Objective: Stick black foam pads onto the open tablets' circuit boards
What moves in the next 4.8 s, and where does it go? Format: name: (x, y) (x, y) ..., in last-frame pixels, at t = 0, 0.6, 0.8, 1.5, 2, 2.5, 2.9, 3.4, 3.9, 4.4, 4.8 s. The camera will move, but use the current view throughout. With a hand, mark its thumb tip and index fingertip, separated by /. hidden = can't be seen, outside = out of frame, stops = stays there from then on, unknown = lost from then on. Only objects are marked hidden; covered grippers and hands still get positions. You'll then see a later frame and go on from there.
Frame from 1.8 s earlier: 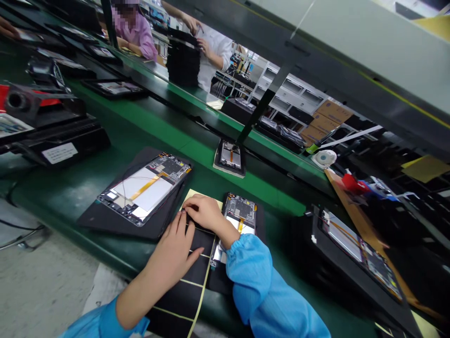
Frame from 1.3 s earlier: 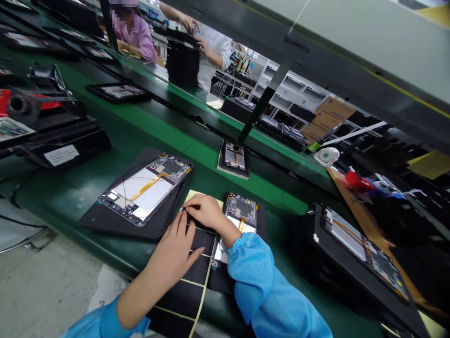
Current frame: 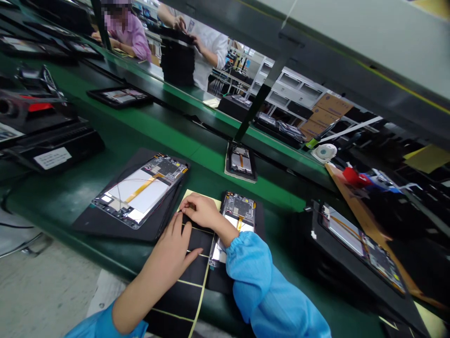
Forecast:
open tablet on black foam tray: (236, 226) (236, 226) (241, 235) (239, 234) (237, 233) (238, 232) (240, 233) (243, 232) (240, 231) stops
small black foam pad: (187, 207) (306, 177) (269, 243) (258, 238) (256, 238) (256, 238) (256, 235) (255, 248) (254, 242) (252, 229) (255, 236)
left hand: (196, 242)/(189, 223) (196, 245)/(194, 228) (236, 244)/(234, 242) (240, 231)/(233, 229) (237, 224)/(231, 227) (247, 227)/(245, 230) (253, 235)/(250, 235) (245, 268)/(250, 270) (241, 270)/(249, 271) (249, 259)/(251, 267) (254, 248)/(250, 255)
right hand: (185, 211)/(181, 211) (293, 199)/(300, 178) (265, 248)/(274, 226) (252, 250)/(257, 231) (251, 252)/(255, 232) (242, 258)/(255, 234) (253, 259)/(257, 236) (254, 256)/(259, 235) (254, 244)/(261, 226) (252, 226)/(260, 209) (252, 222)/(260, 206)

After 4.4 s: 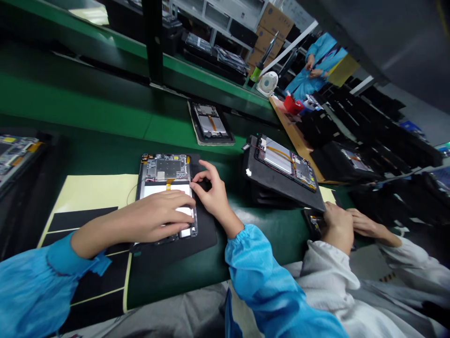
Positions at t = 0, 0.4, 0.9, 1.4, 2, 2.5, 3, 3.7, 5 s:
small black foam pad: (192, 186) (192, 194) (193, 208) (193, 216) (195, 211) (194, 211) (193, 207) stops
left hand: (186, 221)/(193, 225) (191, 207)/(190, 215) (192, 200)/(190, 204) (191, 200)/(189, 203) (194, 200)/(192, 204) (192, 202)/(191, 205) (191, 191)/(192, 196) (189, 180)/(194, 186) (183, 194)/(188, 205)
right hand: (192, 184)/(197, 162) (191, 179)/(196, 158) (198, 214)/(199, 191) (197, 232)/(192, 214) (197, 218)/(200, 198) (196, 218)/(201, 197) (196, 215)/(200, 196) (198, 226)/(191, 208) (198, 228)/(194, 204)

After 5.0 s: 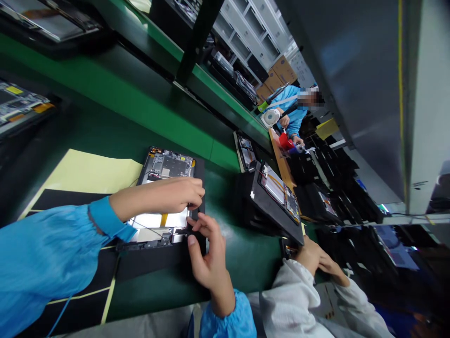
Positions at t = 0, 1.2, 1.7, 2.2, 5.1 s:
open tablet on black foam tray: (165, 195) (164, 197) (162, 198) (162, 197) (211, 69)
open tablet on black foam tray: (46, 17) (46, 17) (46, 17) (46, 17) (141, 79)
small black foam pad: (191, 213) (191, 195) (191, 193) (190, 197) hidden
left hand: (183, 199)/(186, 212) (185, 184)/(189, 195) (182, 183)/(191, 194) (192, 193)/(189, 195) (152, 126)/(164, 137)
right hand: (192, 239)/(197, 214) (189, 202)/(194, 198) (187, 201)/(193, 196) (185, 200)/(201, 188) (154, 83)/(161, 88)

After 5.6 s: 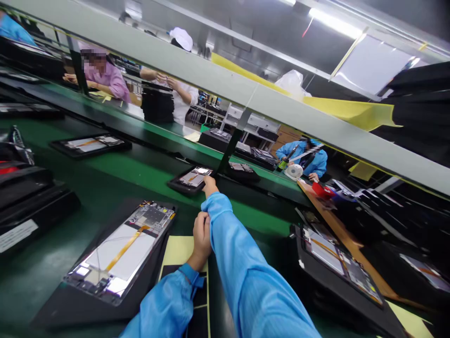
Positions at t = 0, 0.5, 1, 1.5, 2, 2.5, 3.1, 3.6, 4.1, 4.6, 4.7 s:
open tablet on black foam tray: (193, 178) (245, 235) (247, 268) stops
yellow sheet of black foam pads: (181, 291) (181, 291) (181, 332) (186, 328) (187, 330) (186, 334) (187, 333) (178, 307) (175, 279) stops
small black foam pad: hidden hidden (181, 280) (181, 280) (181, 280) (181, 268) (183, 276) (206, 245) (266, 288) (275, 318) (276, 320)
left hand: (213, 217)/(210, 215) (265, 285)/(258, 282) outside/(180, 328) (203, 320)/(197, 286) (203, 321)/(195, 292) (202, 317)/(187, 292) (198, 314)/(185, 293) (186, 277)/(182, 259) (253, 300)/(249, 270) (269, 314)/(263, 311) (272, 318)/(264, 317)
right hand: (203, 167)/(206, 168) (262, 233)/(262, 228) (222, 275)/(215, 268) (202, 275)/(199, 278) (195, 276)/(189, 268) (183, 268)/(174, 261) (184, 274)/(181, 274) (202, 239)/(204, 240) (257, 281)/(256, 280) (263, 304)/(264, 310) (265, 303)/(265, 310)

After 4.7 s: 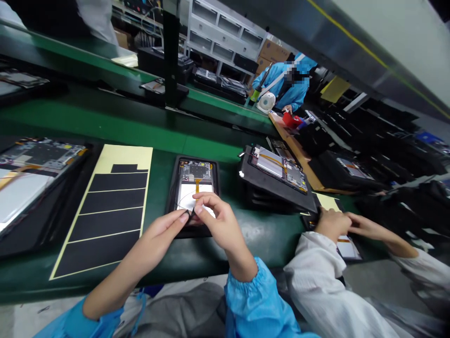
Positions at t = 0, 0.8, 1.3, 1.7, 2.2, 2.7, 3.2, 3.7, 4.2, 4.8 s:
small black foam pad: (191, 213) (181, 210) (186, 215) (215, 205) (215, 192) (205, 191) (214, 198) (222, 203) (218, 203) (211, 206)
small black foam pad: hidden hidden (168, 204) (181, 201) hidden hidden hidden hidden hidden hidden
left hand: (195, 214)/(200, 216) (181, 218)/(183, 200) (184, 209)/(179, 195) (200, 210)/(190, 194) (191, 218)/(209, 210) (191, 216)/(206, 209) (192, 221)/(205, 207) (199, 227)/(208, 211) (196, 227)/(211, 211) (195, 225)/(209, 209)
right hand: (195, 205)/(197, 211) (206, 222)/(214, 196) (203, 224)/(215, 201) (216, 206)/(229, 188) (218, 217)/(212, 190) (211, 217)/(201, 193) (214, 221)/(213, 199) (215, 232)/(221, 205) (215, 226)/(216, 201) (225, 219)/(215, 211)

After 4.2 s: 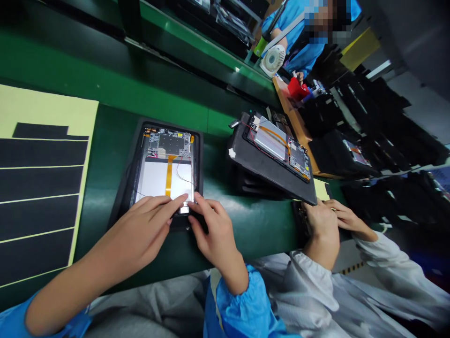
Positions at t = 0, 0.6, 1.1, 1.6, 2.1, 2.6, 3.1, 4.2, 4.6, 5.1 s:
small black foam pad: (195, 194) (187, 199) (187, 202) (188, 202) (190, 202) (203, 198) (193, 198) (191, 205) stops
left hand: (166, 219)/(187, 199) (163, 218)/(184, 197) (164, 218)/(184, 198) (163, 218)/(184, 199) (162, 218)/(183, 200) (163, 218)/(184, 202) (174, 215)/(185, 194) (183, 202)/(198, 186) (188, 204)/(202, 185) (186, 204)/(197, 186)
right hand: (193, 217)/(194, 188) (204, 213)/(193, 199) (204, 214)/(192, 203) (201, 216)/(192, 203) (185, 226)/(194, 202) (198, 214)/(194, 198) (209, 211)/(199, 197) (213, 216)/(196, 206) stops

